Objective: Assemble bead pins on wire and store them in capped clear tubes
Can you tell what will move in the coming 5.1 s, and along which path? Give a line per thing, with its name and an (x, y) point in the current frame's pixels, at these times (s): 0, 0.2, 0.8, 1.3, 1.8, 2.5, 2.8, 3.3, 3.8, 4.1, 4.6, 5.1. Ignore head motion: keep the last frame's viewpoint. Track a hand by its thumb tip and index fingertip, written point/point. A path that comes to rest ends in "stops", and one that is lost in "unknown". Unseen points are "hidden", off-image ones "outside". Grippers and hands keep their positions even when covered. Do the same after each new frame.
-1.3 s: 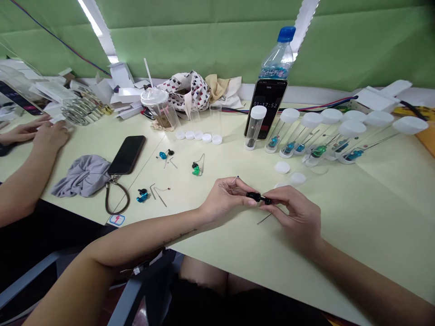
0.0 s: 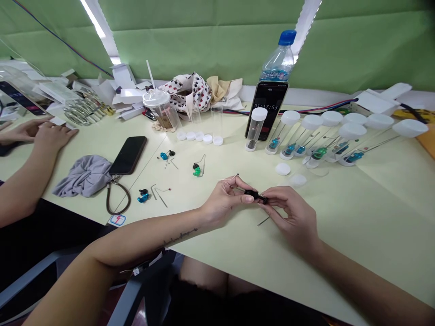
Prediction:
left hand: (255, 199)/(249, 191) (256, 201)/(250, 193) (257, 204)/(250, 195) (258, 205)/(250, 196) (259, 205)/(251, 196) (259, 204)/(251, 195) (258, 205)/(251, 196) (259, 208)/(252, 197) (258, 205)/(251, 196) (256, 201)/(249, 193) stops

